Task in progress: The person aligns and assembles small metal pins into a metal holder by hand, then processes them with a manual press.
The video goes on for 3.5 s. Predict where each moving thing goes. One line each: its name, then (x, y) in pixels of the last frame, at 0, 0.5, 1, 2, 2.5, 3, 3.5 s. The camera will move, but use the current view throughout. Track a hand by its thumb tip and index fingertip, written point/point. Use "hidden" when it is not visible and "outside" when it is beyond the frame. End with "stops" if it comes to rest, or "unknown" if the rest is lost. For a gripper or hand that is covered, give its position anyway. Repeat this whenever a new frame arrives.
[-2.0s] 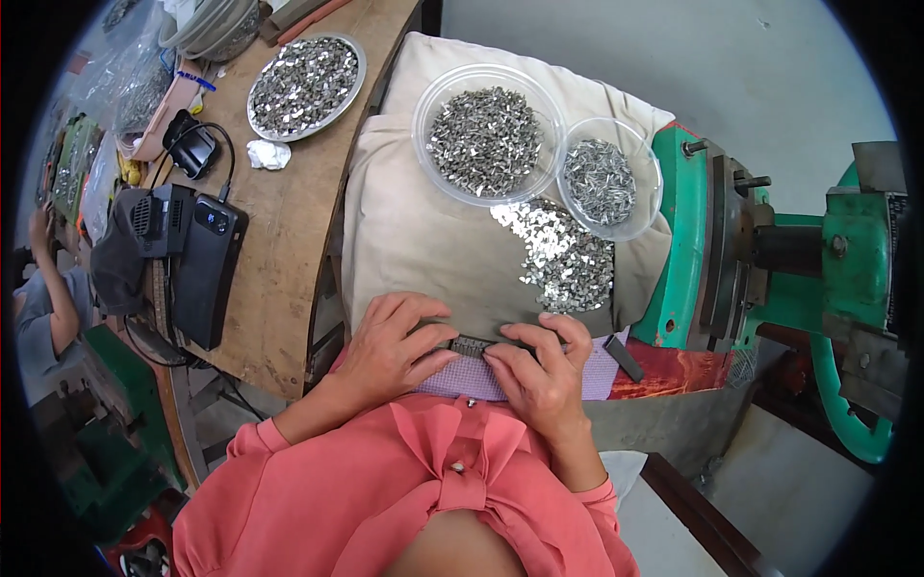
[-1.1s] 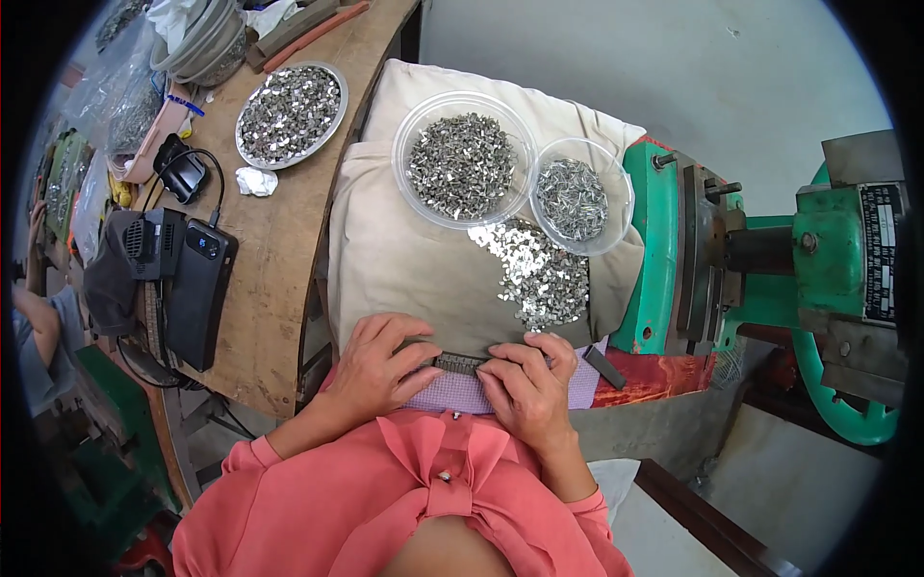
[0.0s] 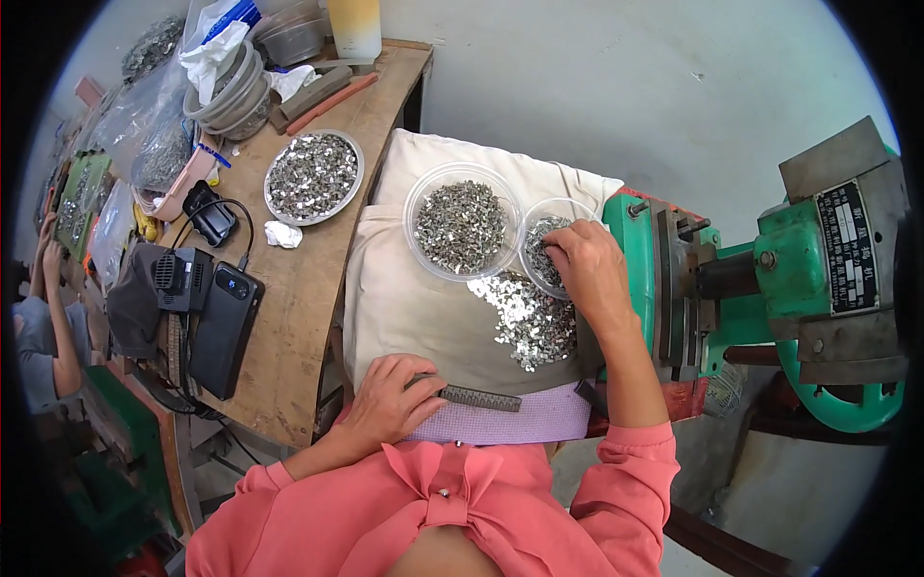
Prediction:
small bunch of metal pins: hidden hidden (556, 242) (586, 241) (589, 225) (578, 231) (588, 227)
left hand: (439, 405)/(438, 386) (441, 406)/(438, 387) (431, 401)/(429, 377) (579, 252)/(579, 237) (581, 229)/(575, 223) (572, 232)/(570, 227) (587, 231)/(583, 230)
right hand: (554, 251)/(552, 241) (549, 249)/(550, 238) (562, 250)/(562, 242) (590, 241)/(579, 238) (594, 224)/(580, 222) (584, 234)/(570, 225) (591, 226)/(587, 222)

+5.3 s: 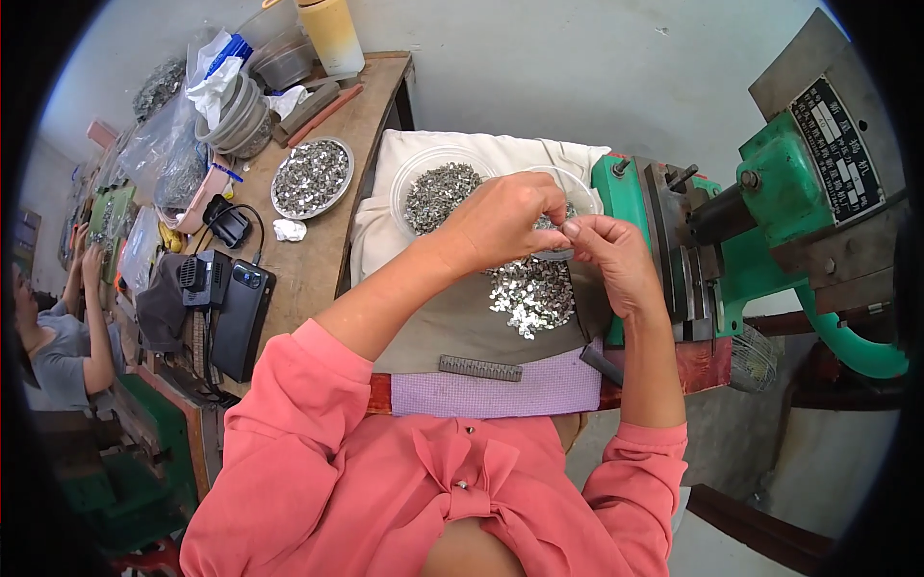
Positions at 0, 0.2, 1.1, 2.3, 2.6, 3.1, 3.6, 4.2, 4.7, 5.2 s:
small bunch of metal pins: (563, 231) (552, 244) (489, 346) (472, 352) (453, 361) (448, 366) (449, 367) (451, 368) (453, 368) (461, 367)
left hand: (562, 244)/(550, 220) (546, 258)/(541, 234) (441, 385)/(440, 363) (443, 392)/(433, 371) (445, 392)/(431, 374) (446, 389)/(431, 375) (445, 387)/(430, 374) (445, 390)/(433, 373) stops
right hand: (569, 220)/(561, 228) (553, 245)/(548, 249) (496, 351)/(499, 345) (480, 356)/(480, 347) (458, 363)/(462, 359) (456, 366)/(460, 361) (459, 370)/(461, 361) (459, 371)/(463, 361) (462, 370)/(466, 362) (469, 370)/(475, 361)

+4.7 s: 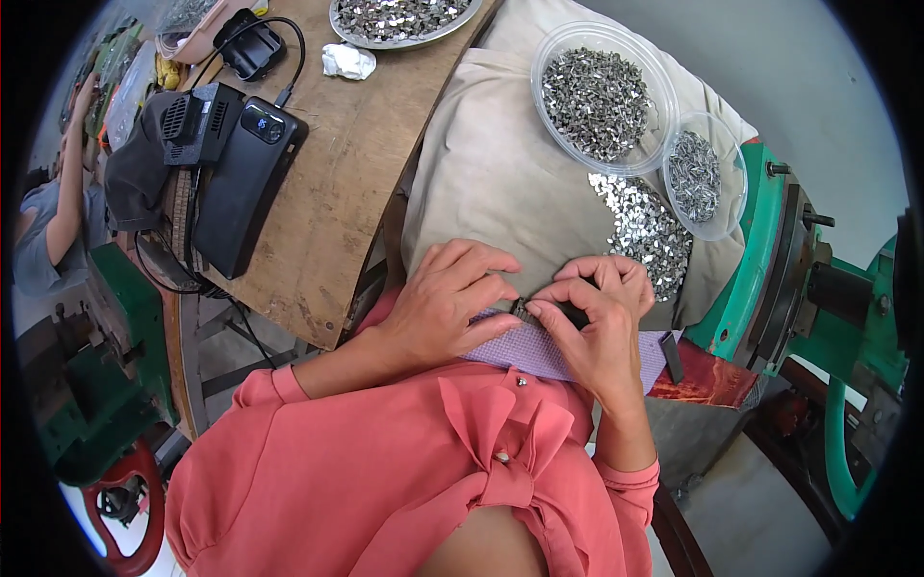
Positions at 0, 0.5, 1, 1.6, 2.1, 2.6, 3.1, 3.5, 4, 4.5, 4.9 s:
small bunch of metal pins: (525, 304) (534, 306) (549, 310) (554, 312) (552, 313) (572, 318) (576, 320) (581, 321) (587, 323) (593, 325) (596, 326)
right hand: (536, 311)/(544, 303) (544, 313)/(553, 304) (555, 322)/(566, 311) (562, 322)/(571, 313) (561, 321)/(572, 312) (576, 328)/(586, 317) (582, 329)/(590, 321) (586, 331)/(597, 322) (590, 334)/(600, 325) (599, 332)/(608, 327) (603, 334)/(610, 328)

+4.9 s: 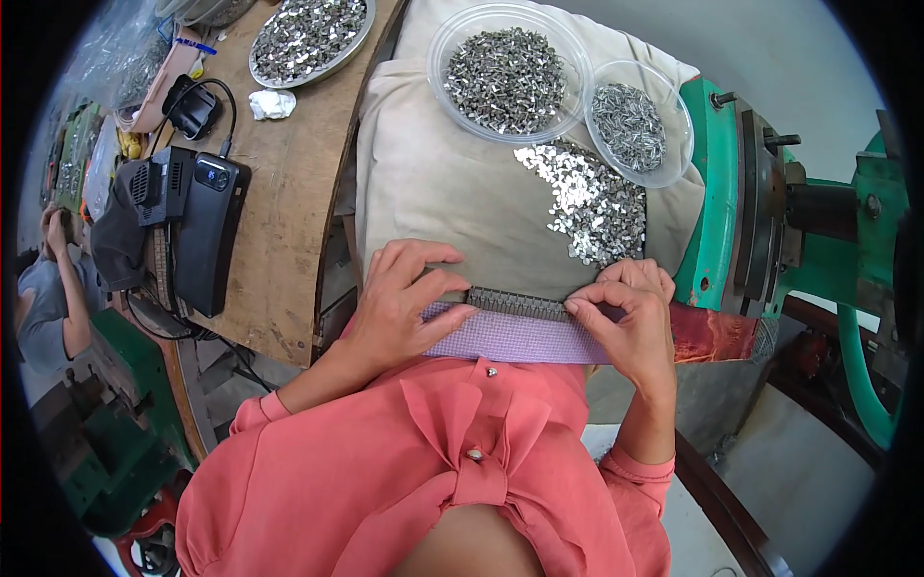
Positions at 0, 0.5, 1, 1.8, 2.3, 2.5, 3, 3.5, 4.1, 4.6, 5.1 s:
flat dark metal cover bar: (657, 319) (657, 319) (657, 319) (657, 319) (657, 319) (657, 319) (657, 319) (657, 319) (654, 322) (619, 328) (532, 303)
small bunch of metal pins: (564, 301) (604, 263) hidden hidden hidden hidden hidden hidden hidden hidden hidden
left hand: (458, 313)/(455, 289) (459, 314)/(453, 288) (459, 318)/(452, 293) (458, 318)/(453, 300) (463, 315)/(456, 298) (459, 319)/(452, 298) (459, 321)/(449, 298) (452, 316)/(448, 292) (466, 313)/(466, 290) (459, 297)/(453, 282) (469, 292)/(453, 288)
right hand: (574, 308)/(580, 301) (605, 269)/(613, 264) (659, 160)/(663, 146) (593, 323)/(598, 314) (596, 317)/(601, 306) (589, 318)/(598, 310) (564, 323)/(580, 314) (569, 322)/(583, 312) (649, 341)/(668, 322) (625, 346)/(644, 326) (555, 320)/(561, 296)

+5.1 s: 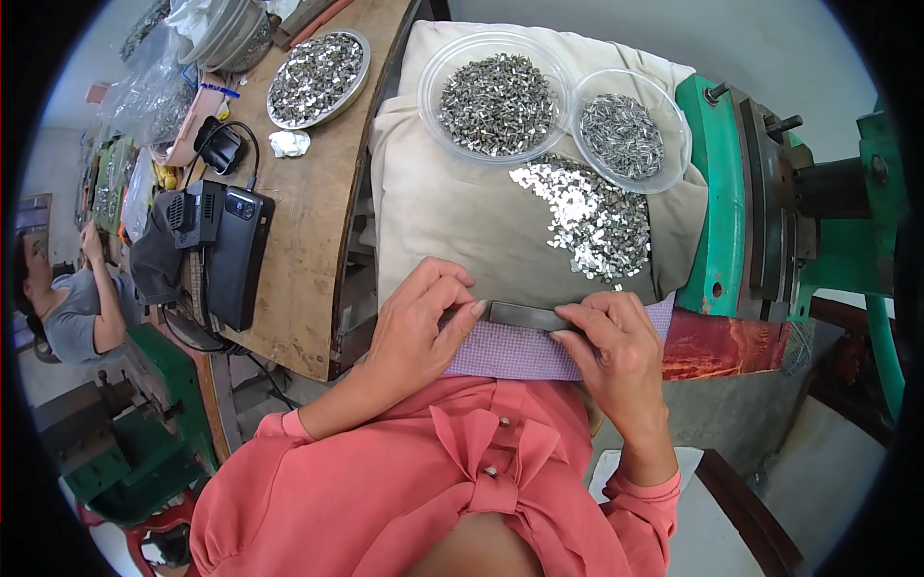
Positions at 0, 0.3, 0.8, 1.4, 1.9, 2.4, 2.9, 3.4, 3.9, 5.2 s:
slotted metal holder bar: (534, 313) (537, 311) (538, 311) (536, 339) (609, 337) (774, 315) (759, 325) (748, 344) (753, 273) hidden
flat dark metal cover bar: (534, 319) (535, 320) (540, 321) (537, 334) (621, 332) (789, 320) (775, 329) (763, 346) (767, 274) hidden
left hand: (478, 311)/(463, 308) (482, 317)/(471, 312) (482, 323)/(472, 316) (483, 347)/(484, 324) (552, 335)/(572, 311) (786, 290)/(780, 277) (779, 291)/(778, 279) (765, 311)/(765, 297) (744, 282)/(775, 266) unknown
right hand: (565, 337)/(568, 312) (561, 337)/(563, 312) (580, 336)/(595, 310) (572, 354)/(585, 328) (643, 356)/(659, 337) (772, 359)/(787, 352) (750, 357)/(771, 354) (742, 355)/(764, 348) (740, 312)/(762, 309) (787, 260)/(776, 256)

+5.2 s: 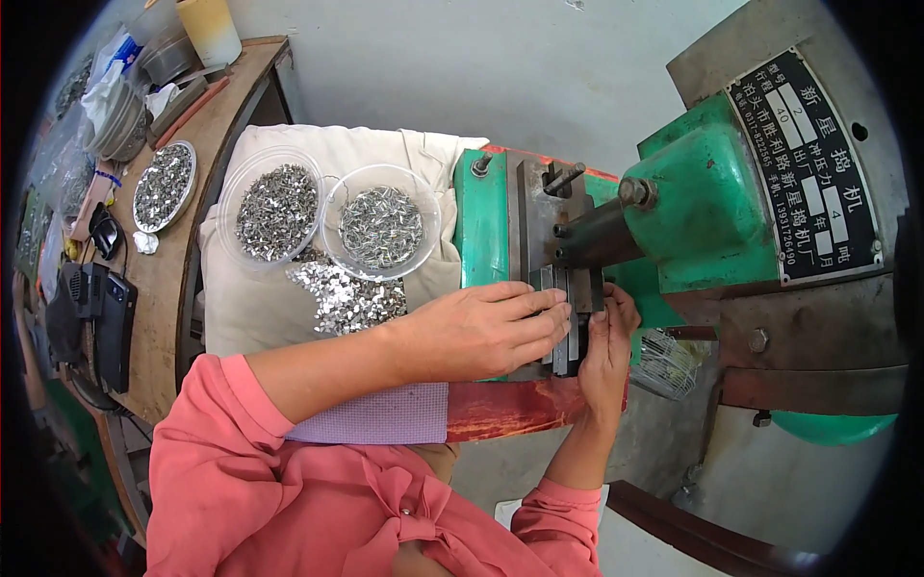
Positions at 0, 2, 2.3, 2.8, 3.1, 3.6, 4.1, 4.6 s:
slotted metal holder bar: hidden (537, 316) (540, 315) (544, 299) (561, 271) (561, 261) stops
flat dark metal cover bar: hidden (547, 315) (549, 315) (548, 298) (565, 270) (565, 260) stops
right hand: (594, 310)/(585, 307) (675, 380)/(696, 354) (801, 406)/(816, 408) (881, 412)/(870, 397) unknown

